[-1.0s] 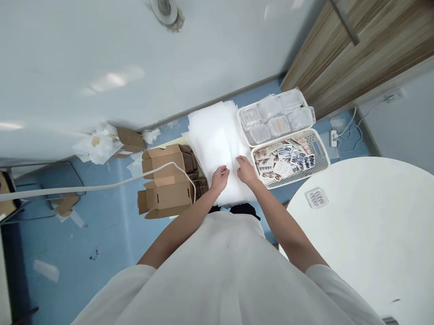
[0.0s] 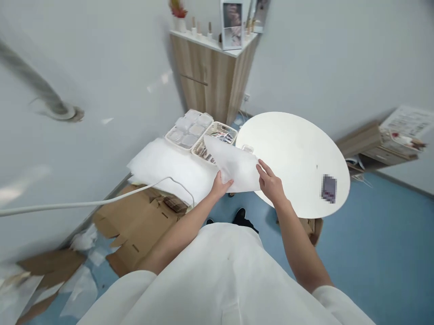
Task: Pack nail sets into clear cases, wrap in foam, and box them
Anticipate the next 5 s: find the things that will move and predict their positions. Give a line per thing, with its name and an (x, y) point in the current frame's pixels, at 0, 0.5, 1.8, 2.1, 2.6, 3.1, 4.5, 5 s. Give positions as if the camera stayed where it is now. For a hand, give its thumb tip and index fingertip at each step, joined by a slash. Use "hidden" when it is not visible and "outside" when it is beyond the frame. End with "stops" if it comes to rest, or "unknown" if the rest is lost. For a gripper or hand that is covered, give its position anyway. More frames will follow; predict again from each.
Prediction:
white foam sheet: (235, 167) (296, 170) (283, 177) (283, 178) (281, 177) (248, 179) stops
clear case with nail set: (248, 149) (248, 149) (248, 149) (248, 149) (248, 149) (248, 149) (287, 185) (284, 182)
left hand: (233, 179)/(225, 169) (283, 171)/(282, 157) (270, 185)/(267, 173) (272, 191)/(272, 186) (270, 189)/(270, 184) (250, 169)/(246, 161) (280, 191)/(280, 185) (277, 190)/(278, 183)
right hand: (263, 177)/(255, 166) (317, 185)/(312, 173) (287, 188)/(289, 181) (289, 197)/(286, 192) (288, 195)/(285, 190) (261, 174)/(259, 167) (289, 201)/(286, 190) (284, 198)/(284, 189)

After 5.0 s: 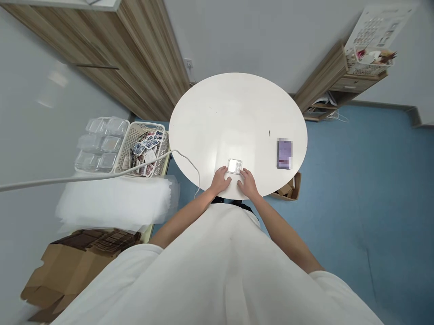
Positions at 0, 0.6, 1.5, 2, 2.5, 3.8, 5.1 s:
clear case with nail set: (234, 166) (235, 166) (233, 168) (234, 168) (230, 178) (232, 166) hidden
left hand: (227, 179)/(229, 169) (219, 177)/(223, 177) (220, 168)/(226, 163) (228, 176)/(231, 169) (226, 183)/(227, 177) (221, 166)/(224, 153) (214, 166)/(211, 170)
right hand: (239, 183)/(238, 173) (234, 185)/(237, 179) (248, 175)/(243, 169) (236, 176)/(236, 170) (231, 185)/(233, 179) (243, 168)/(244, 161) (239, 167)/(240, 168)

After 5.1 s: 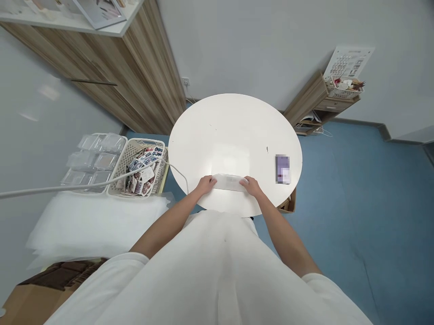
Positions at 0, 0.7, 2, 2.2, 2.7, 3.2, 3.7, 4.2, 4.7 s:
white foam sheet: (229, 173) (229, 173) (230, 177) (230, 177) (229, 175) (233, 178) (229, 177) (229, 179) (224, 181)
left hand: (216, 182)/(212, 186) (225, 189)/(226, 175) (215, 178)/(212, 180) (215, 179)/(213, 179) (230, 188)/(232, 180) (233, 193)/(237, 186) (232, 196)/(237, 187) (225, 196)/(225, 185) (219, 190)/(209, 185)
right hand: (241, 182)/(242, 184) (234, 192)/(232, 179) (246, 180)/(244, 179) (248, 180)/(247, 177) (240, 181)/(244, 176) (245, 184)/(246, 185) (239, 187)/(237, 181) (234, 192)/(235, 178) (230, 196)/(230, 182)

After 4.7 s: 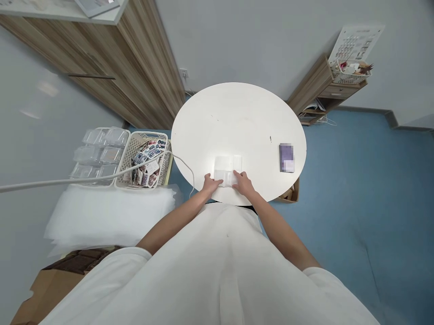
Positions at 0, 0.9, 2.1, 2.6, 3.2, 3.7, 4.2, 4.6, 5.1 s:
white foam sheet: (227, 172) (235, 170) (235, 169) (233, 179) (235, 175) (235, 174) (236, 173) (236, 173) (214, 160)
left hand: (223, 180)/(212, 176) (235, 181)/(236, 182) (233, 185)/(237, 178) (232, 181)/(234, 184) (229, 178)/(228, 173) (229, 180)/(229, 172) (230, 181)/(227, 173) (228, 177)/(228, 175) (209, 169)/(207, 166)
right hand: (234, 186)/(234, 172) (236, 184)/(236, 172) (235, 193)/(234, 174) (236, 192)/(235, 186) (238, 173)/(240, 173) (238, 185)/(239, 178) (239, 190)/(239, 177) (244, 181)/(241, 173) (217, 169)/(220, 161)

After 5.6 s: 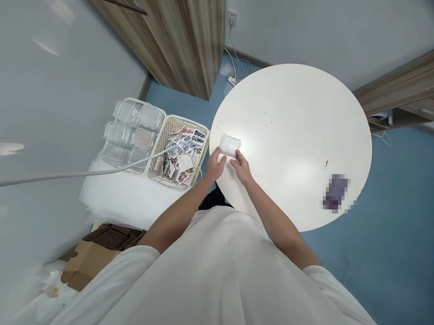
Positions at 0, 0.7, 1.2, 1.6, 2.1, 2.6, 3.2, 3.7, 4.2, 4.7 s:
flat brown cardboard box blank: (85, 262) (85, 262) (85, 262) (85, 262) (85, 262) (85, 262) (119, 266) (112, 269) (110, 277) (104, 281)
left hand: (225, 157)/(222, 147) (225, 155)/(222, 145) (225, 161)/(220, 150) (230, 185)/(227, 176) (213, 212)/(211, 204) (150, 259)/(135, 254) (154, 268)/(144, 262) (143, 279)/(141, 267) (139, 275)/(146, 271) (127, 296)/(130, 289)
right hand: (231, 159)/(236, 148) (229, 156)/(236, 145) (236, 166)/(242, 154) (248, 191)/(248, 177) (231, 212)/(229, 205) (163, 254)/(163, 238) (149, 248)/(150, 244) (142, 250)/(141, 243) (148, 284)/(148, 275) (147, 286)/(143, 268)

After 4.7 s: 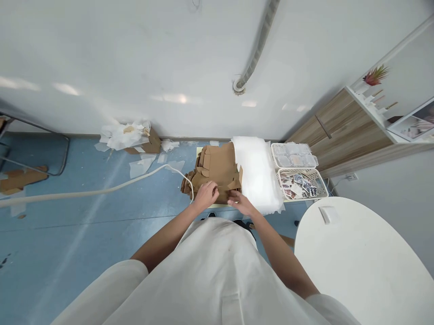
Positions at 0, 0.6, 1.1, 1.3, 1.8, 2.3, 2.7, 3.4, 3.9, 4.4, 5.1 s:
flat brown cardboard box blank: (220, 172) (227, 176) (241, 180) (261, 188) (332, 252) (343, 281) (342, 279) (338, 273) (330, 269) (340, 276) (335, 280)
left hand: (215, 190)/(218, 190) (226, 194)/(224, 188) (217, 193)/(216, 192) (236, 192)/(236, 191) (305, 234)/(306, 232) (322, 262)/(324, 259) (322, 266)/(327, 249) (313, 267)/(317, 274) (315, 264)/(314, 271) (316, 270)/(344, 273) (309, 272)/(335, 271)
right hand: (229, 202)/(229, 192) (249, 196)/(253, 183) (260, 206)/(265, 194) (278, 214)/(284, 204) (351, 297)/(339, 287) outside/(347, 316) outside (365, 306)/(365, 306) unknown

